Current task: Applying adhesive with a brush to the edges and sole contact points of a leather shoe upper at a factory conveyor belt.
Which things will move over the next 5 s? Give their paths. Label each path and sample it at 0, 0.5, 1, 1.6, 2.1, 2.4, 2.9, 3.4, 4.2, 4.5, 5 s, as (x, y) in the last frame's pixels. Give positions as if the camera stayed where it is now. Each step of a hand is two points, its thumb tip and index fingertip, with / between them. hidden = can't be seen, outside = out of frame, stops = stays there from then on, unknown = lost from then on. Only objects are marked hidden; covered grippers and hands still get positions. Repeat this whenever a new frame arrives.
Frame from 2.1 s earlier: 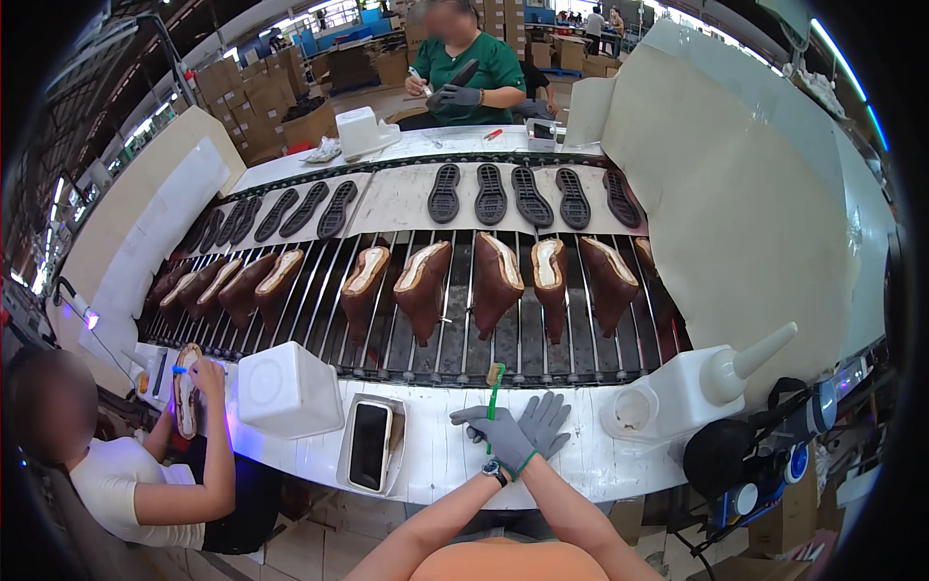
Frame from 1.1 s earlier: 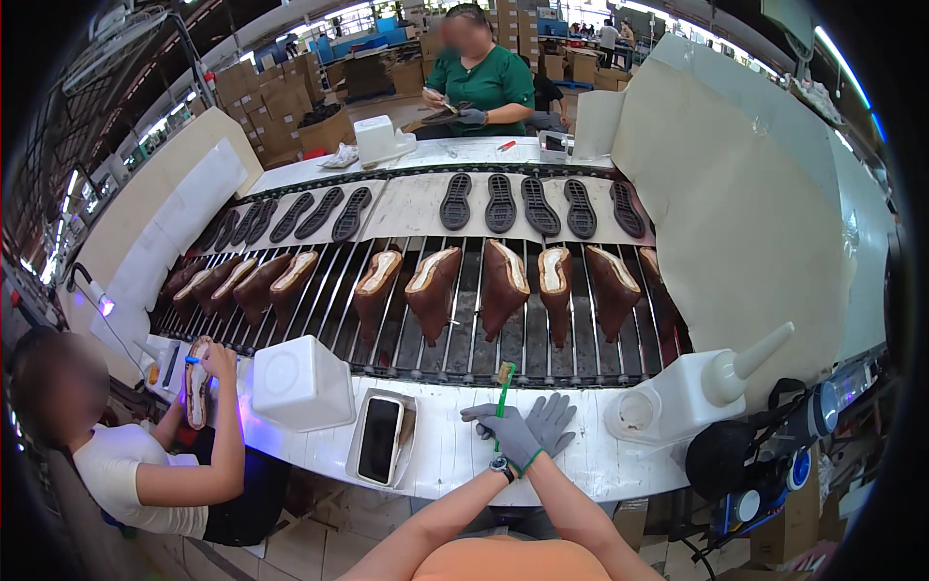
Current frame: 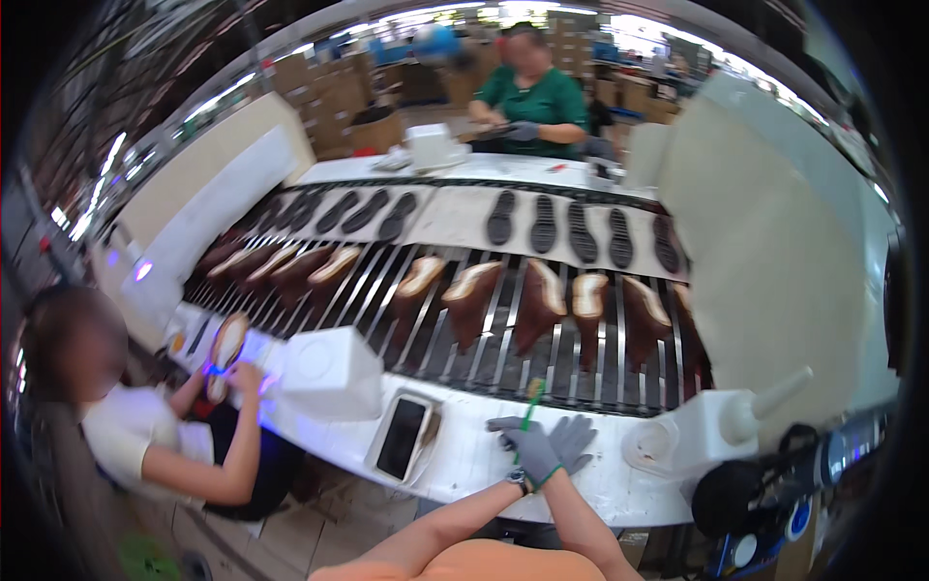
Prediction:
green adhesive brush: (528, 413) (582, 436) (595, 482) (599, 479) (599, 475) (610, 468) (665, 460) (661, 458) (567, 516) (565, 513) (575, 490)
brown leather shoe upper: (540, 302) (540, 302) (540, 302) (540, 303) (530, 291) (485, 394) (490, 473) (499, 474) (531, 492) (536, 494) (538, 496)
left hand: (587, 456)/(595, 428) (573, 443)/(579, 415) (503, 285)/(507, 288) (530, 269)/(532, 276) (466, 280)/(486, 264) (506, 412)/(478, 384) (513, 494)/(499, 459) (525, 497)/(514, 454) (499, 476)/(532, 469) (509, 482)/(529, 470) (527, 492)/(525, 468)
right hand: (506, 431)/(491, 424) (549, 454)/(536, 445) (568, 498)/(552, 497) (574, 498)/(555, 497) (579, 487)/(558, 478) (604, 483)/(602, 469) (668, 468)/(674, 470) (666, 466)/(666, 468) (577, 526)/(574, 506) (574, 526)/(571, 504) (585, 501)/(581, 487)

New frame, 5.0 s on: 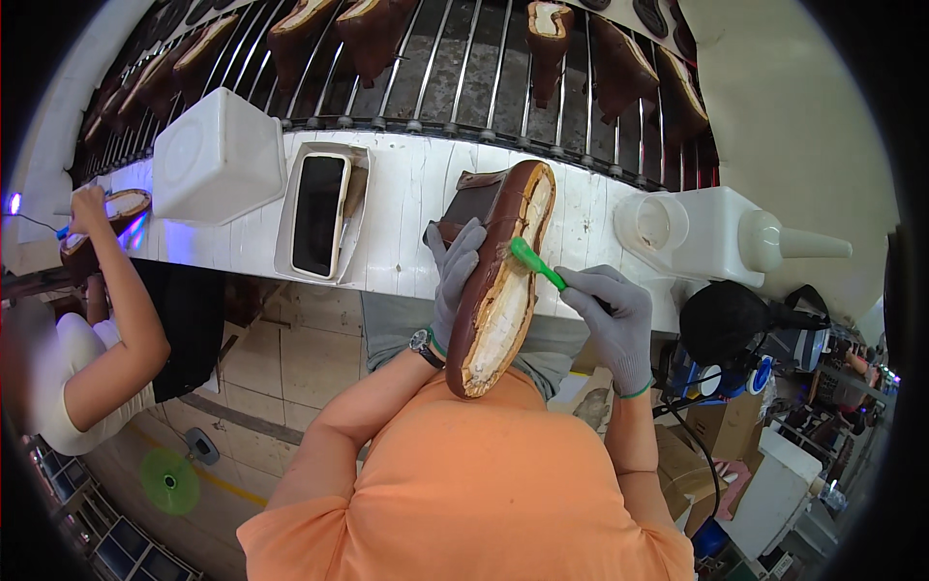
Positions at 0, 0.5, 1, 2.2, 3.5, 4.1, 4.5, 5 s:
green adhesive brush: (553, 276) (577, 194) (581, 197) (538, 321) (602, 242) (626, 109) (672, 202) (649, 248)
brown leather shoe upper: (498, 276) (499, 272) (502, 277) (503, 268) (514, 234) (526, 169) (490, 144) (471, 216)
left hand: (482, 271)/(475, 233) (512, 281)/(480, 261) (516, 284)/(484, 271) (515, 275)/(492, 240) (520, 297)/(560, 203) (496, 213)/(534, 173) (473, 181)/(493, 131) (449, 163)/(493, 171)
right hand: (567, 294)/(562, 271) (585, 215)/(585, 200) (589, 217)/(586, 202) (564, 338)/(557, 315) (615, 273)/(623, 242) (659, 148)/(652, 115) (674, 237)/(675, 212) (655, 266)/(655, 260)

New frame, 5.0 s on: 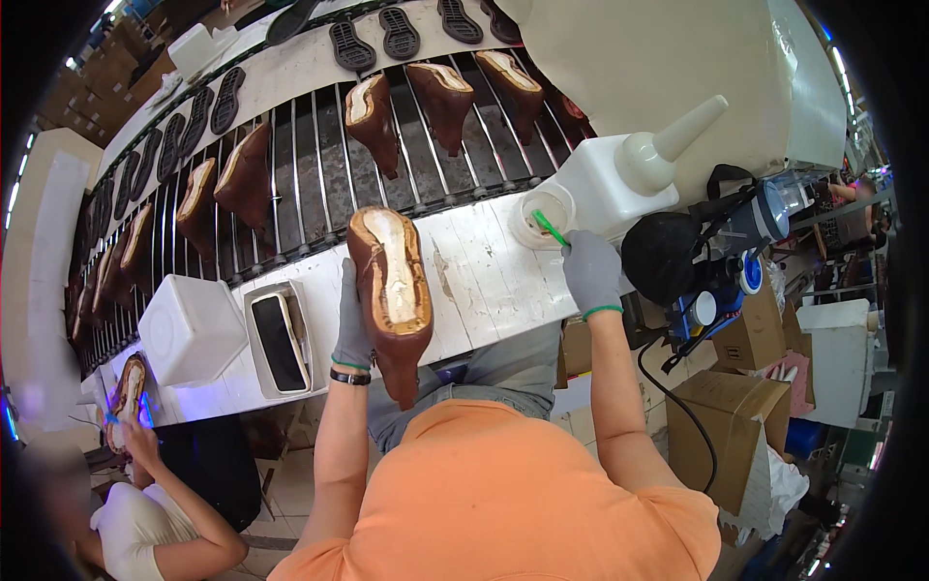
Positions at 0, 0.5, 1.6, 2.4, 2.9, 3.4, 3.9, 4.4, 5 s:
green adhesive brush: (557, 235) (524, 233) (446, 227) (435, 213) (408, 174) (440, 223) (469, 296) (447, 248) (514, 277)
brown leather shoe upper: (390, 295) (415, 306) (414, 302) (405, 302) (406, 295) (407, 304) (397, 290) (391, 279) (380, 297)
left hand: (345, 266)/(386, 252) (363, 276)/(398, 265) (389, 287)/(387, 248) (385, 287)/(383, 247) (384, 285)/(385, 243) (372, 283)/(387, 250) (356, 268)/(374, 244) (342, 250)/(362, 229) (330, 269)/(362, 251)
right hand: (571, 247)/(569, 241) (540, 252)/(525, 247) (474, 236)/(458, 216) (469, 212)/(447, 199) (443, 177)/(427, 166) (477, 222)/(456, 206) (487, 286)/(475, 274) (481, 254)/(469, 243) (519, 274)/(509, 286)

